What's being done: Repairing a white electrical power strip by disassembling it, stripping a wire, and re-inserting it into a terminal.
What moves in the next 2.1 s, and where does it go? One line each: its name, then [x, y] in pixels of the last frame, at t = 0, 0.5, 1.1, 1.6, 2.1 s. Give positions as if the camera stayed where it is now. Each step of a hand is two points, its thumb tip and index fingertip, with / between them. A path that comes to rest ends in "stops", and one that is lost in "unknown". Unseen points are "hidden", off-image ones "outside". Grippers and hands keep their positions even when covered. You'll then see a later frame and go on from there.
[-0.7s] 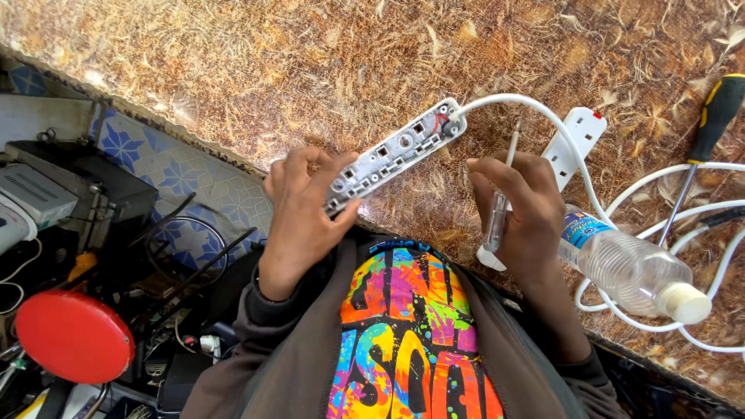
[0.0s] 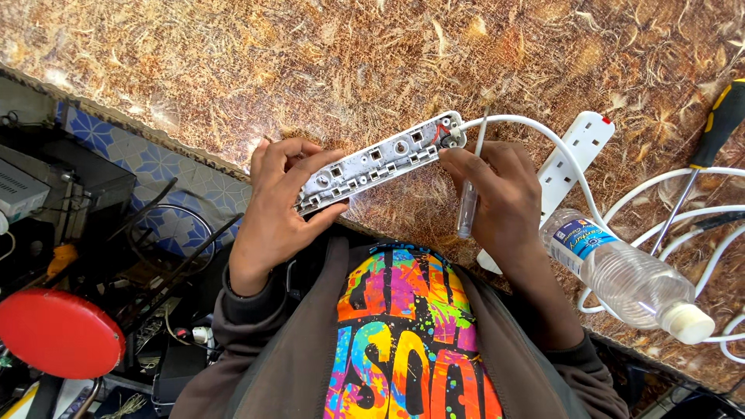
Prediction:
clear-handled tester screwdriver: [473, 180] [458, 180] [457, 179] [465, 202] [457, 201]
right hand: [451, 162]/[445, 152] [440, 160]/[438, 156] [443, 164]/[432, 158] [452, 177]/[434, 152] [455, 175]/[431, 152]

